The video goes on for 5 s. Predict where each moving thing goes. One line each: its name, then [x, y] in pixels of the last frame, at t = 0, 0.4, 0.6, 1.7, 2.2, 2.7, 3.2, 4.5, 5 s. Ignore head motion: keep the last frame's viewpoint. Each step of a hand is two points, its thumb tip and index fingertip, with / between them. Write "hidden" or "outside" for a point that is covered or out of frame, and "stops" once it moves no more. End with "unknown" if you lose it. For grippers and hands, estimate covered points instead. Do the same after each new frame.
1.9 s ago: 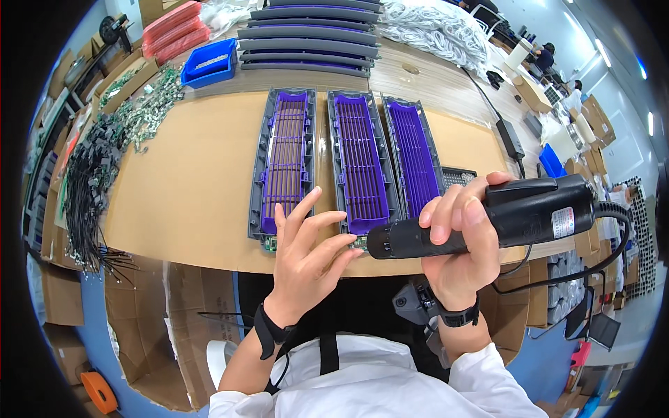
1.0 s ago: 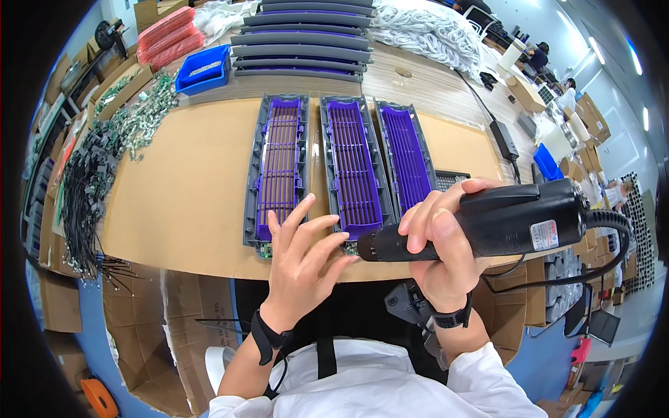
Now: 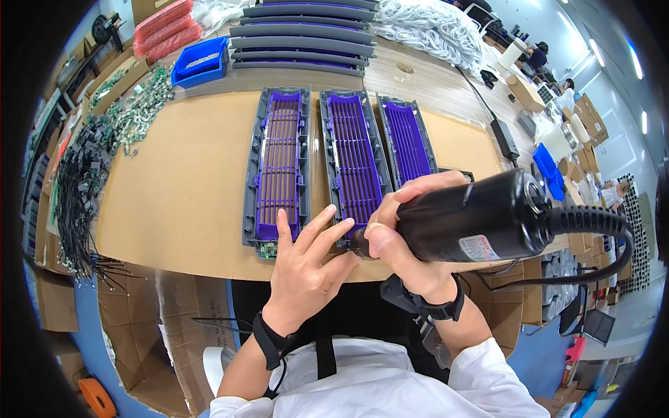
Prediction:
black electric screwdriver: [455, 222] [407, 205] [434, 232] [544, 201] [536, 200] [560, 233] [434, 235] [390, 231] [443, 251]
left hand: [352, 260]/[348, 263] [347, 257]/[349, 248] [345, 258]/[346, 253] [269, 266]/[266, 245] [270, 266]/[267, 246] [277, 265]/[277, 248] [283, 263]/[285, 254] stops
right hand: [369, 230]/[403, 193] [337, 238]/[354, 210] [354, 248]/[377, 211] [510, 182]/[521, 171] [501, 185]/[512, 172] [543, 215]/[567, 185] [333, 233]/[375, 181] [295, 250]/[325, 212] [325, 273]/[361, 215]

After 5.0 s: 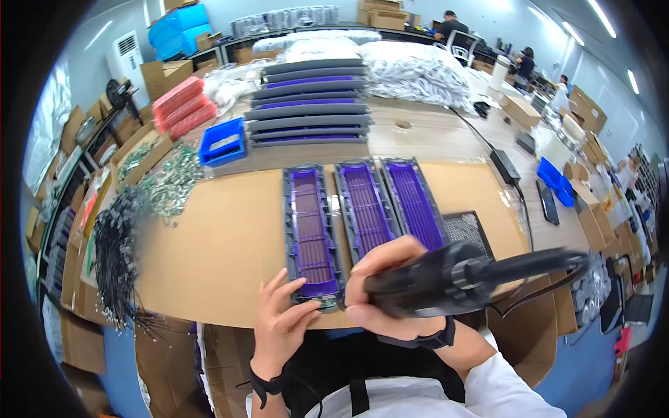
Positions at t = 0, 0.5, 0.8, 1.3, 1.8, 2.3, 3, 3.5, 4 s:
black electric screwdriver: [429, 284] [546, 227] [535, 220] [532, 218] [531, 220] [524, 213] [442, 270] [365, 254] [359, 261]
left hand: [316, 314]/[315, 306] [311, 317]/[308, 313] [303, 316]/[301, 314] [307, 316]/[303, 314] [306, 316]/[303, 314] [305, 316]/[303, 315] [321, 313]/[320, 312] [323, 311]/[322, 312] unknown
right hand: [345, 310]/[364, 268] [511, 217]/[523, 203] [503, 212]/[513, 198] [500, 210]/[509, 198] [499, 211]/[508, 200] [484, 221]/[492, 204] [371, 280]/[397, 233] [299, 274]/[314, 244] [297, 282]/[302, 252]

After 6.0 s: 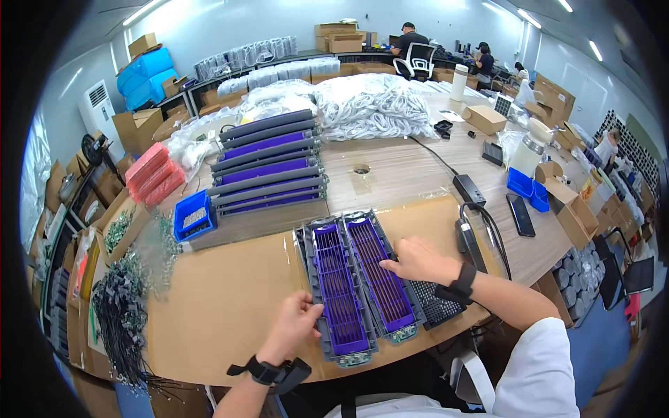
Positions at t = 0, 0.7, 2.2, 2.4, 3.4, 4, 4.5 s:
gray housing with purple grille: [311, 277] [305, 272] [242, 158] [245, 129] [261, 120] [264, 125] [266, 120]
gray housing with purple grille: [339, 287] [315, 291] [241, 149] [246, 123] [262, 114] [264, 118] [266, 113]
gray housing with purple grille: [379, 274] [340, 296] [233, 125] [239, 100] [256, 96] [258, 103] [261, 99]
left hand: [322, 306]/[319, 307] [301, 290]/[316, 305] [233, 129]/[243, 129] [219, 96]/[242, 109] [207, 111]/[212, 113] [214, 110]/[217, 120] [216, 104]/[225, 110]
right hand: [386, 264]/[406, 261] [358, 269]/[373, 268] [293, 112]/[297, 115] [294, 94]/[298, 93] [310, 77]/[319, 78] [304, 82]/[321, 90] [309, 83]/[320, 88]

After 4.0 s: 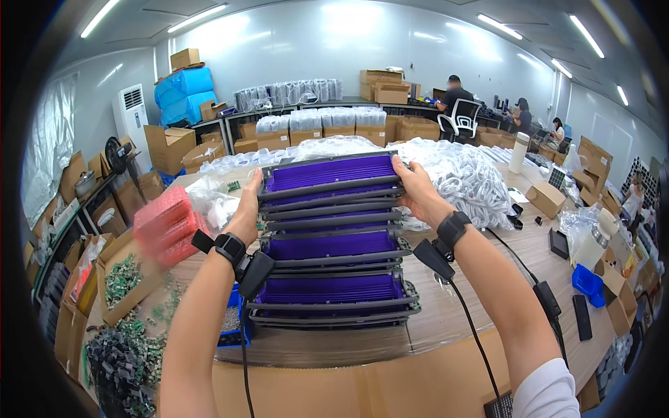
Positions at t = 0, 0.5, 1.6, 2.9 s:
left hand: [261, 170]/[263, 180] [265, 162]/[276, 171] [276, 187]/[271, 172] [262, 187]/[257, 181]
right hand: [396, 154]/[407, 164] [401, 155]/[405, 160] [398, 171]/[404, 162] [389, 175]/[393, 167]

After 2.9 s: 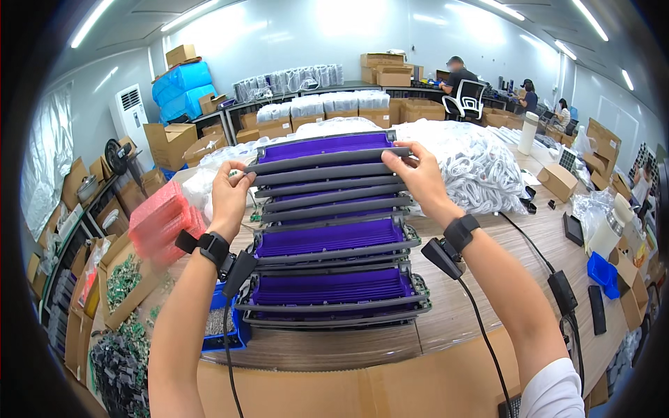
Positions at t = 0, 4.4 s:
right hand: [391, 156]/[394, 147] [444, 193]/[455, 176]

